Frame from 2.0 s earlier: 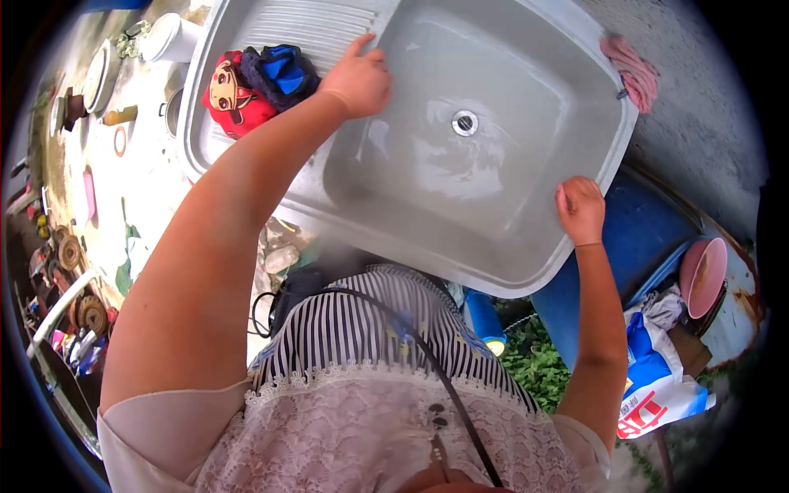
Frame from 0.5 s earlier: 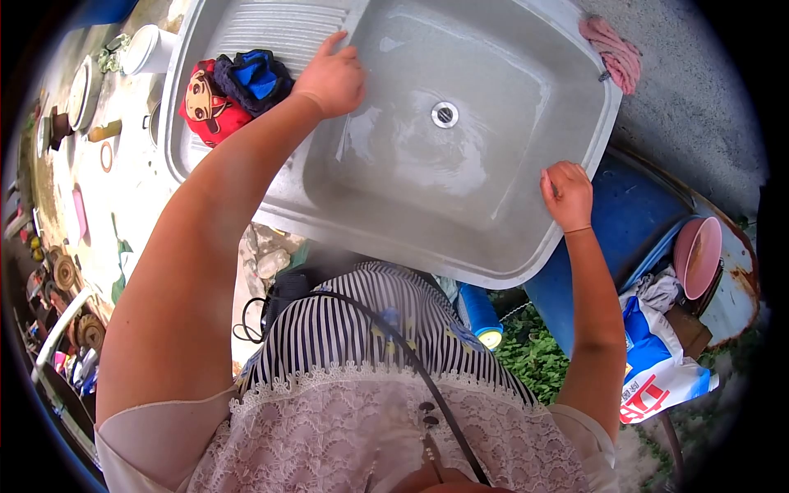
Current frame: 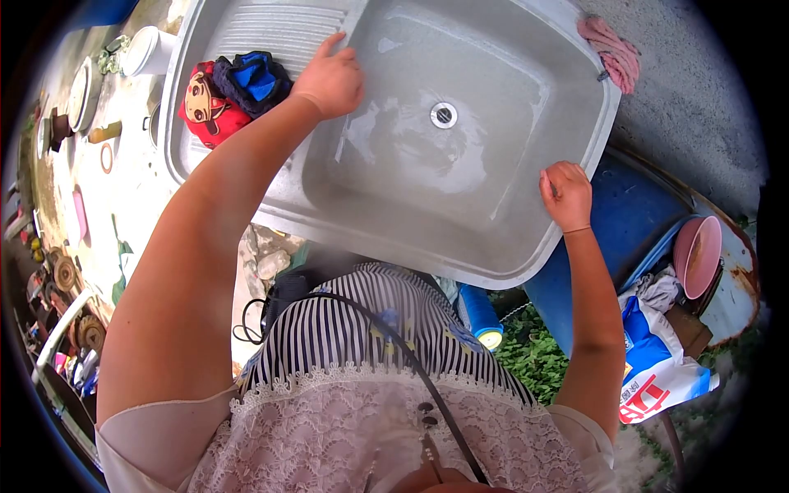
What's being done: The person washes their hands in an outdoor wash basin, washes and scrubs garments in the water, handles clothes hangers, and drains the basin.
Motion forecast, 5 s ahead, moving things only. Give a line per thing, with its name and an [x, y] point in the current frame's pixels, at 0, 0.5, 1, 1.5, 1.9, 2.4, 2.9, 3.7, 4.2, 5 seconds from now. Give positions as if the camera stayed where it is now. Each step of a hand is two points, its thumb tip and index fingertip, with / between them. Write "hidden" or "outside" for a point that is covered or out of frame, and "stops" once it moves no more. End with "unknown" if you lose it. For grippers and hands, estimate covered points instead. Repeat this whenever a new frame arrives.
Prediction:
right hand: [545, 173]/[552, 180] [529, 173]/[533, 160] [384, 96]/[399, 66] [476, 134]/[499, 113] [373, 182]/[357, 157] [396, 90]/[403, 66] [496, 193]/[495, 181] [527, 188]/[534, 192] [530, 187]/[535, 191] unknown

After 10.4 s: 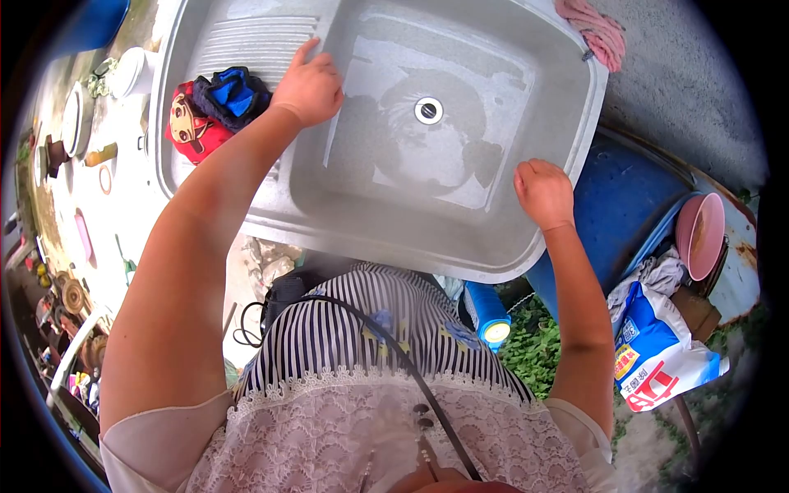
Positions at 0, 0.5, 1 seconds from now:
right hand: [520, 174]/[527, 181] [519, 176]/[525, 176] [408, 195]/[398, 160]

